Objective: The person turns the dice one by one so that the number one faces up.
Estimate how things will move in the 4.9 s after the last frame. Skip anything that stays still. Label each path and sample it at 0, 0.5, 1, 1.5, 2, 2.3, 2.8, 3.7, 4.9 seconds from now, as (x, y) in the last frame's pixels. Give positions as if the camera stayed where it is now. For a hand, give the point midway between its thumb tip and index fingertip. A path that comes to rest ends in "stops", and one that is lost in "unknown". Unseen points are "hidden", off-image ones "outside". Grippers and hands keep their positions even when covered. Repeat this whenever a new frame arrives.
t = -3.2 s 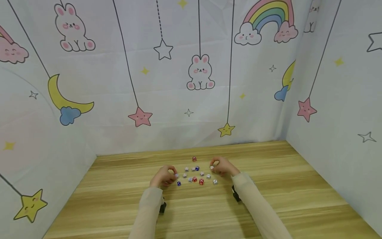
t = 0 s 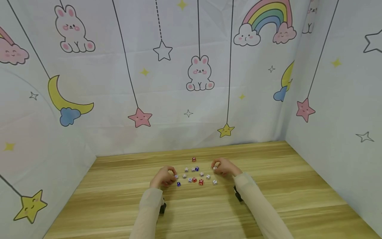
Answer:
white die: (215, 168) (214, 167) (206, 164) stops
right hand: (209, 169) (211, 168) (203, 165) (204, 164) (204, 175) (205, 176) (205, 175) (207, 170) (205, 170)

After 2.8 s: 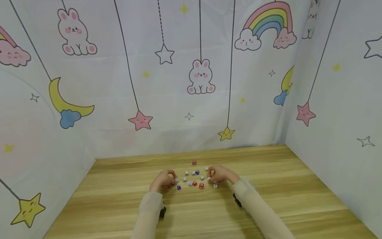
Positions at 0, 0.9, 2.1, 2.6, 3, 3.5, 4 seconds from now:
white die: (209, 179) (211, 173) (210, 173) (212, 173) (211, 169) stops
right hand: (206, 178) (207, 173) (206, 173) (208, 172) (208, 169) (207, 168) (209, 180)

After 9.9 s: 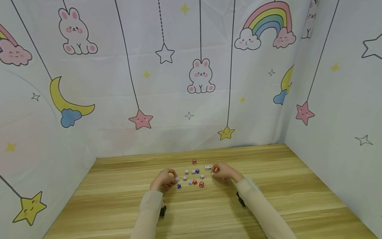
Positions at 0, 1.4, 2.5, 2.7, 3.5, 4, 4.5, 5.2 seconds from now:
red die: (194, 162) (194, 162) (194, 162) (194, 162) (193, 164) (195, 164) (209, 170) (211, 173)
right hand: (208, 174) (209, 167) (190, 156) (189, 157) (189, 162) (191, 164) (206, 172) (208, 174)

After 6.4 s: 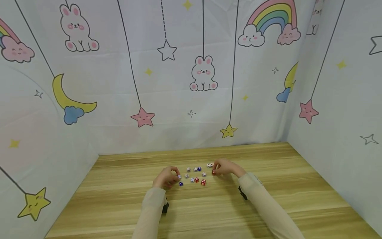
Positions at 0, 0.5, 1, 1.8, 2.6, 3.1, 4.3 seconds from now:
red die: (214, 172) (213, 171) (213, 171) (214, 171) (220, 163) (218, 165) hidden
right hand: (211, 170) (209, 170) (210, 171) (211, 171) (217, 164) (214, 165) (208, 163)

